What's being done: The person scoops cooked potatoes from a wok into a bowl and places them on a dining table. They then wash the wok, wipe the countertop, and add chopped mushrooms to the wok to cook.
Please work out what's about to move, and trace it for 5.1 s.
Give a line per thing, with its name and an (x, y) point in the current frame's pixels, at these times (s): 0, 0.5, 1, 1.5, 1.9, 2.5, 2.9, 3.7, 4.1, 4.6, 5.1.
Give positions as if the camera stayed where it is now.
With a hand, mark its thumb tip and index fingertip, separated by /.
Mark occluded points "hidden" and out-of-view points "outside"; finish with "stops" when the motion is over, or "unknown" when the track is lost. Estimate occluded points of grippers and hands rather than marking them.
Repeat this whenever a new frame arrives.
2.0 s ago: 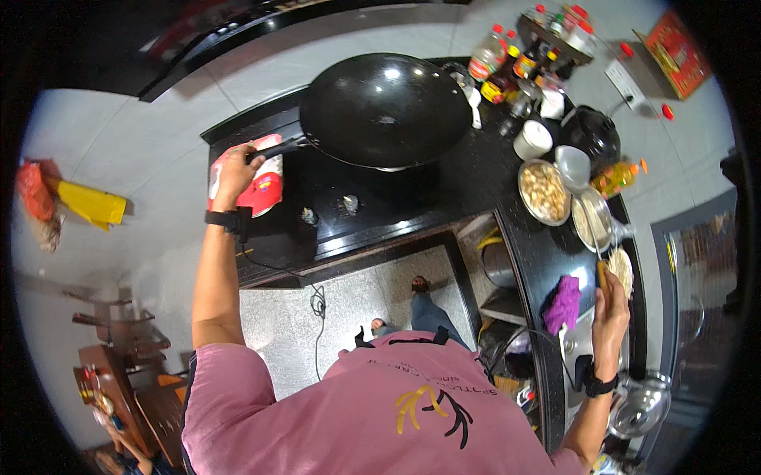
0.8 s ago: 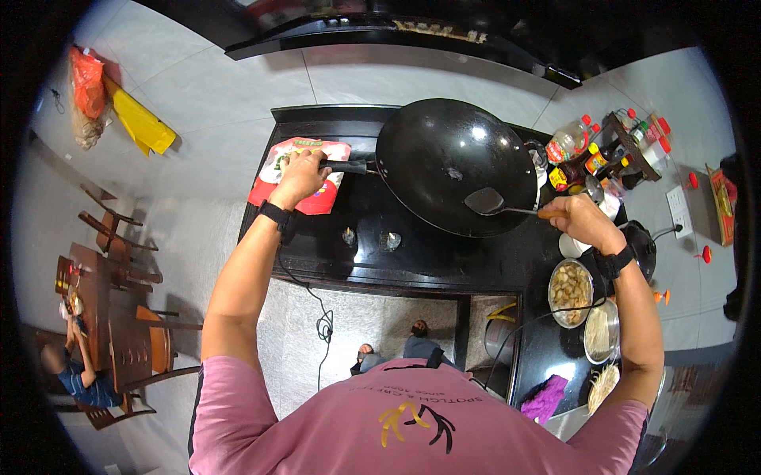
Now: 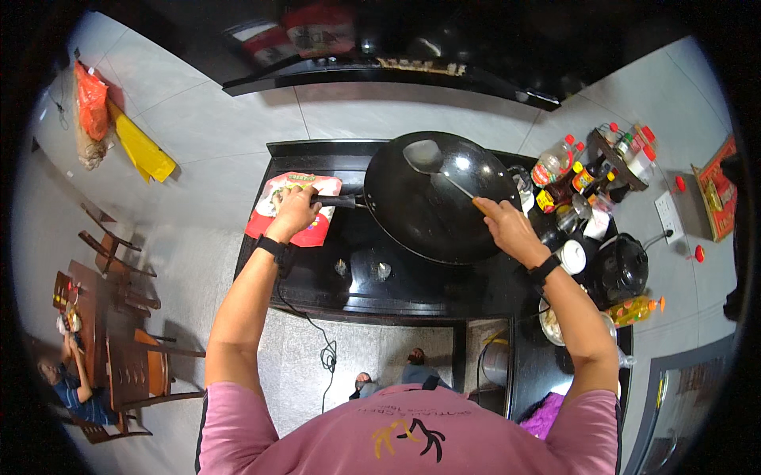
metal spatula with wooden handle: (449, 179) (615, 324) (600, 444) (567, 271) (616, 297) (607, 369) (599, 353) (623, 305) (581, 215) (503, 180) (476, 184)
steel bowl of chopped mushrooms: (551, 323) (551, 323) (551, 323) (551, 323) (551, 323) (551, 323) (564, 310) (572, 320) (516, 232) (445, 179) (426, 145)
left hand: (318, 206)/(315, 193) (320, 199)/(318, 188) (318, 199)/(317, 185) (300, 211)/(299, 191) (366, 299)/(371, 288) (528, 321)/(524, 320) (537, 306)/(534, 306) (547, 332)/(553, 319) (474, 251)/(478, 222) (421, 207)/(407, 172) (410, 180)/(372, 138)
right hand: (488, 220)/(480, 201) (595, 398)/(609, 378) (585, 467)/(589, 459) (573, 342)/(580, 323) (589, 368)/(608, 356) (577, 411)/(570, 417) (577, 404)/(571, 409) (614, 371)/(618, 360) (596, 297)/(601, 277) (535, 251)/(541, 225) (503, 240)/(503, 221)

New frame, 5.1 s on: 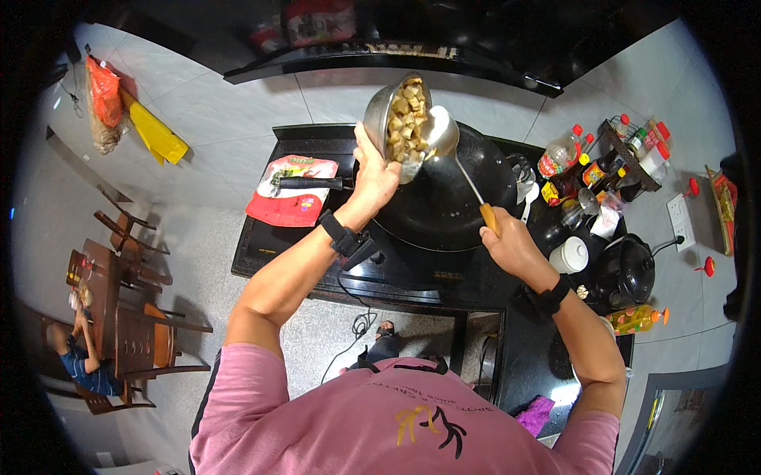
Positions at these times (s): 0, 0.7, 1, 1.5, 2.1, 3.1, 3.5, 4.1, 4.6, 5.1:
metal spatula with wooden handle: (461, 170) (476, 158) (464, 164) (449, 169) (463, 161) (464, 146) (457, 144) (488, 145) (472, 149) (460, 167)
left hand: (392, 164)/(355, 123) (373, 142)/(363, 96) (382, 148)/(363, 116) (378, 153)/(365, 116) (368, 150)/(359, 108) (375, 152)/(368, 125) (389, 155)/(370, 119) (360, 155)/(361, 110) (380, 147)/(370, 114) (375, 153)/(370, 123)
right hand: (487, 230)/(489, 209) (514, 212)/(517, 192) (478, 222)/(478, 215) (460, 231)/(460, 219) (486, 230)/(483, 218) (487, 215)/(494, 196) (467, 219)/(477, 198) (532, 205)/(527, 185) (502, 210)/(504, 198) (485, 229)/(480, 218)

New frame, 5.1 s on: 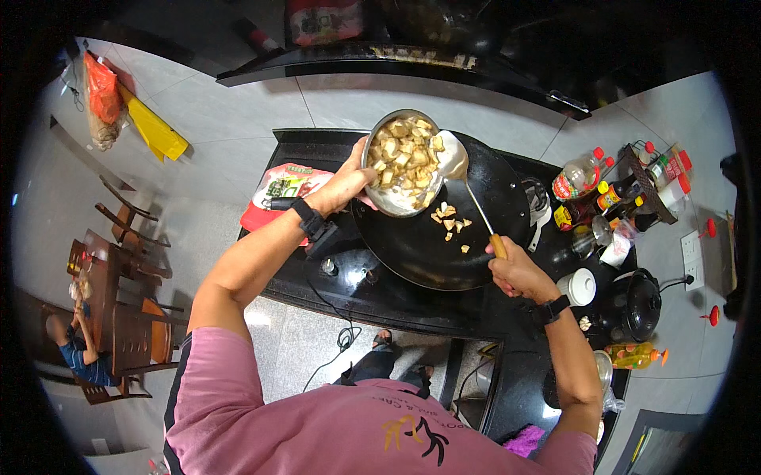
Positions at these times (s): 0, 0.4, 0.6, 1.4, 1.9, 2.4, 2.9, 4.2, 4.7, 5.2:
metal spatula with wooden handle: (471, 194) (487, 191) (489, 192) (469, 201) (477, 196) (469, 200) (477, 198) (488, 181) (465, 209) (478, 223)
steel bowl of chopped mushrooms: (403, 163) (404, 157) (404, 157) (408, 158) (410, 151) (419, 155) (413, 152) (408, 147) (411, 156) (412, 164)
left hand: (377, 175)/(374, 138) (368, 170)/(374, 127) (369, 167)/(377, 128) (378, 170)/(380, 133) (373, 160)/(380, 120) (389, 163)/(392, 121) (376, 158)/(393, 117) (377, 156)/(381, 119) (379, 160)/(386, 124) (374, 161)/(389, 125)
right hand: (492, 266)/(488, 251) (520, 267)/(515, 254) (523, 264)/(521, 252) (496, 275)/(492, 262) (513, 270)/(508, 257) (483, 256)/(491, 254) (510, 256)/(512, 250) (526, 242)/(531, 231) (491, 270)/(495, 263) (512, 287)/(514, 278)

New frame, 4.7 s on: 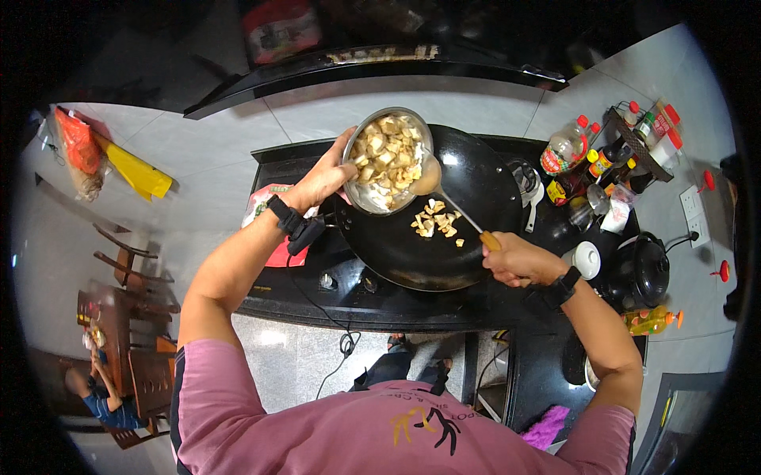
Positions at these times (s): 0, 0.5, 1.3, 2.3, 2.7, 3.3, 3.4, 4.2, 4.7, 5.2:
metal spatula with wooden handle: (452, 204) (468, 217) (448, 235) (457, 214) (461, 208) (460, 204) (457, 206) (584, 281) (609, 409) (594, 407)
steel bowl of chopped mushrooms: (388, 159) (390, 167) (384, 169) (387, 168) (394, 157) (388, 166) (386, 168) (445, 208) (546, 350) (541, 364)
left hand: (355, 170)/(357, 130) (350, 171)/(361, 131) (351, 168)/(365, 135) (350, 173)/(364, 138) (359, 163)/(367, 131) (355, 165)/(362, 138) (356, 165)/(363, 139) (392, 230)/(404, 187) (520, 363)/(524, 332) (526, 382)/(519, 367)
right hand: (488, 263)/(491, 255) (512, 277)/(513, 267) (484, 294)/(485, 285) (489, 279)/(491, 270) (488, 278)/(495, 271) (510, 277)/(514, 271) (512, 278)/(514, 273) (597, 392)/(603, 379) (620, 454)/(629, 445) (612, 426)/(611, 426)

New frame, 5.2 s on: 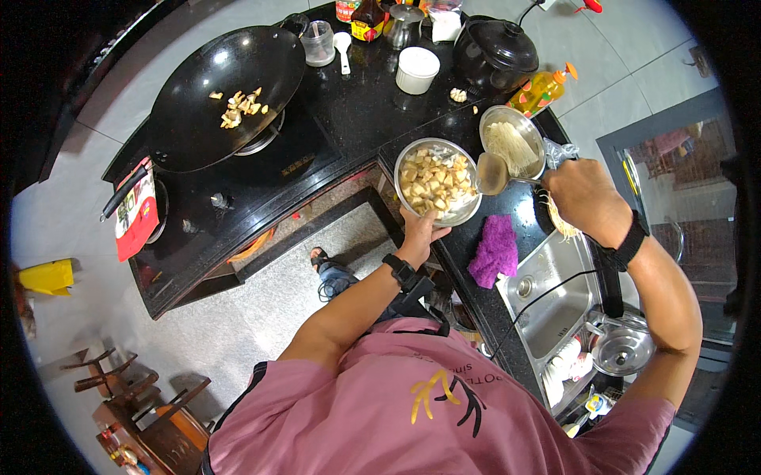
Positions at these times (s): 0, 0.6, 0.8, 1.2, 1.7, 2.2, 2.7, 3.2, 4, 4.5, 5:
metal spatula with wooden handle: (518, 179) (475, 166) (482, 174) (517, 171) (500, 178) (517, 177) (523, 185) (503, 180) (516, 196) (519, 203) (518, 214)
left hand: (433, 208)/(418, 199) (414, 189)/(406, 175) (415, 192)/(410, 174) (412, 191)/(407, 174) (407, 191)/(402, 193) (408, 187)/(403, 192) (407, 185)/(402, 190) (407, 187)/(401, 194) (407, 183)/(403, 189) (408, 182)/(408, 187) (411, 175)/(407, 182)
right hand: (561, 190)/(560, 191) (509, 185)/(506, 184) (518, 175)/(518, 176) (564, 178)/(562, 162) (534, 181)/(537, 182) (563, 174)/(556, 163) (567, 196)/(568, 186) (534, 170)/(537, 159) (554, 206)/(560, 199) (556, 217)/(558, 212) (558, 238)/(558, 224)

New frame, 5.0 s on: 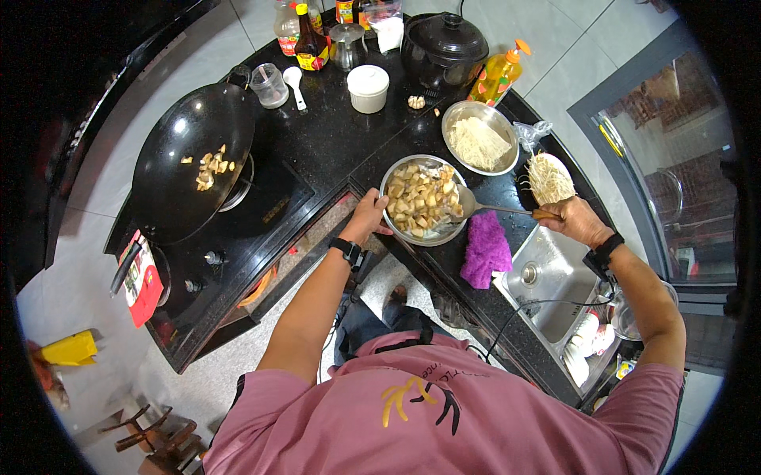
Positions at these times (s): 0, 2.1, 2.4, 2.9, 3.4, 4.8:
metal spatula with wooden handle: (499, 209) (465, 212) (449, 224) (457, 205) (468, 234) (191, 169)
steel bowl of chopped mushrooms: (424, 199) (414, 182) (415, 182) (416, 182) (418, 188) (141, 172)
left hand: (386, 195)/(385, 202) (378, 192)/(379, 192) (381, 194)/(386, 196) (384, 194)/(387, 196) (394, 204)/(392, 191) (121, 181)/(119, 148)
right hand: (544, 224)/(543, 210) (486, 252)/(485, 237) (449, 270)/(453, 273) (487, 245)/(500, 233) (489, 284)/(493, 277) (243, 199)/(246, 194)

